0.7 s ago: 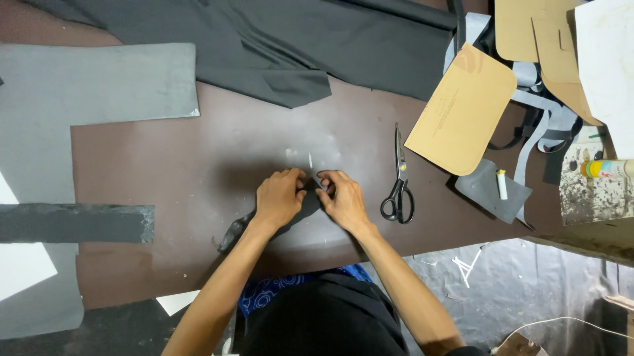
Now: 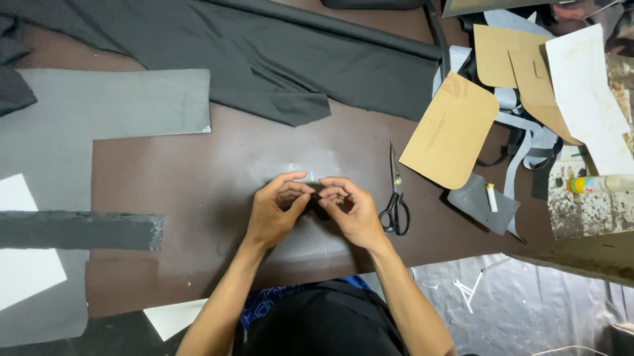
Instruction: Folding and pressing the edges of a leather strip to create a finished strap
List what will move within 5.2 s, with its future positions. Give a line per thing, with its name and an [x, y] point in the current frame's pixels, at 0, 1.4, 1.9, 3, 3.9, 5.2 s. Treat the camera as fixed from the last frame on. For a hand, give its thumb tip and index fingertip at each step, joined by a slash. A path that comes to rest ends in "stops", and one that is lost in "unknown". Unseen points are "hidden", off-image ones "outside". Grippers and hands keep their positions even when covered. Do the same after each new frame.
black leather strip: [313, 199] [332, 209] [334, 215] [334, 212] [338, 209] [322, 228]
left hand: [307, 198]/[306, 173] [330, 208]/[320, 184] [331, 213]/[322, 189] [328, 214]/[319, 176] [324, 205]/[308, 169] [339, 209]/[340, 193]
right hand: [321, 202]/[321, 181] [337, 207]/[346, 173] [336, 211]/[346, 174] [339, 214]/[351, 169] [353, 213]/[371, 167] [346, 207]/[367, 171]

